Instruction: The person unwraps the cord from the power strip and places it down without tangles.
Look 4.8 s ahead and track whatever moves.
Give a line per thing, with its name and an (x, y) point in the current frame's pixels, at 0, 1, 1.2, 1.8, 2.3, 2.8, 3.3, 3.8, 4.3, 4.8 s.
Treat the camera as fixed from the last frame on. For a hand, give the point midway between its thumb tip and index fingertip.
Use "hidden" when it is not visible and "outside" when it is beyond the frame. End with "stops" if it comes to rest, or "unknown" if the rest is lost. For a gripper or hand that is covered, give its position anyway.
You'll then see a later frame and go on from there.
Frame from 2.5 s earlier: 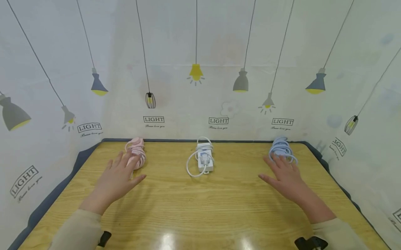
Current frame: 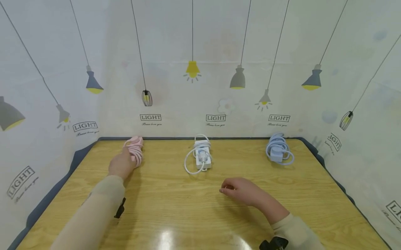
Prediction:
pink power strip with cord: (133, 151) (133, 157) (138, 158) (148, 157) (160, 158) (173, 162) (184, 167) (189, 166) (188, 158) (184, 155)
left hand: (134, 152) (129, 158) (131, 158) (139, 156) (147, 157) (155, 159) (164, 162) (165, 155) (188, 168) (193, 154)
right hand: (219, 187) (215, 181) (213, 178) (208, 170) (204, 160) (202, 153) (204, 162) (208, 162) (208, 158) (201, 160)

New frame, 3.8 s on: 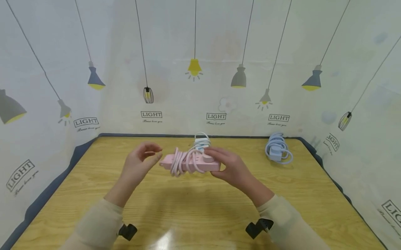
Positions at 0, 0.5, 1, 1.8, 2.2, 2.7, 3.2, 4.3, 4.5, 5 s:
pink power strip with cord: (190, 162) (189, 154) (186, 151) (187, 150) (190, 152) (189, 152) (189, 151) (181, 148) (180, 147) (180, 144)
left hand: (166, 151) (188, 165) (194, 151) (191, 150) (192, 152) (193, 152) (192, 151) (181, 148) (180, 146) (180, 143)
right hand: (208, 159) (208, 155) (202, 156) (192, 169) (192, 167) (194, 166) (195, 170) (201, 163) (200, 166) (199, 177)

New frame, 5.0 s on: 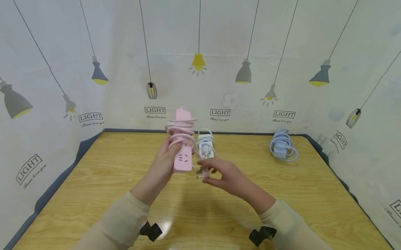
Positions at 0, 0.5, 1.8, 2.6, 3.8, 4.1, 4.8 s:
pink power strip with cord: (183, 140) (192, 147) (204, 171) (205, 162) (211, 164) (212, 161) (222, 145)
left hand: (183, 139) (192, 145) (202, 169) (192, 153) (188, 157) (184, 147) (177, 154)
right hand: (202, 173) (219, 151) (223, 158) (225, 155) (233, 155) (235, 154) (242, 145)

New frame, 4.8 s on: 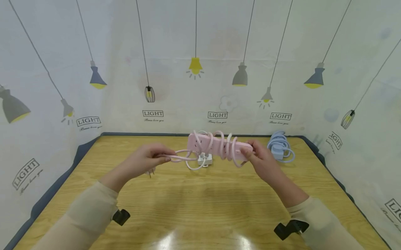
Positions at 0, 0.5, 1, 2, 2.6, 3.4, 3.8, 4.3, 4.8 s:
pink power strip with cord: (219, 147) (221, 143) (217, 157) (210, 170) (223, 148) (220, 140) (214, 145) (208, 161) (213, 165)
left hand: (175, 156) (180, 162) (175, 142) (167, 123) (165, 131) (182, 144) (192, 141) (199, 144) (190, 142)
right hand: (240, 147) (243, 147) (241, 154) (229, 164) (241, 150) (243, 144) (238, 146) (232, 155) (234, 157)

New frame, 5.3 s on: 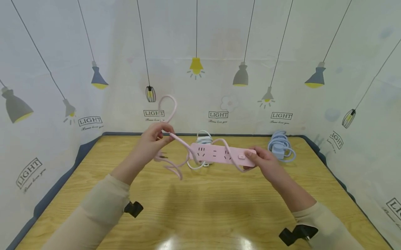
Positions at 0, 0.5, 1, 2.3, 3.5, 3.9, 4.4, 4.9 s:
pink power strip with cord: (222, 155) (227, 157) (228, 161) (243, 128) (199, 139) (193, 140) (188, 141) (175, 140)
left hand: (176, 135) (160, 128) (146, 123) (149, 130) (174, 133) (182, 135) (186, 135) (174, 129)
right hand: (243, 152) (247, 152) (247, 156) (261, 139) (221, 147) (214, 149) (206, 154) (214, 156)

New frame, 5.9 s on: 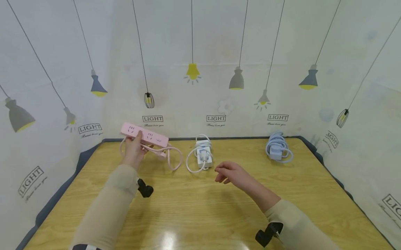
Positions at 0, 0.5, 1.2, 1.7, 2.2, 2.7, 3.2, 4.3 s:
pink power strip with cord: (145, 135) (147, 134) (150, 137) (147, 142) stops
left hand: (141, 129) (145, 130) (141, 136) (141, 143) (128, 139) (137, 130) (159, 135) (189, 162)
right hand: (215, 167) (212, 163) (215, 160) (215, 160) (216, 157) (217, 154) (214, 156) (206, 156)

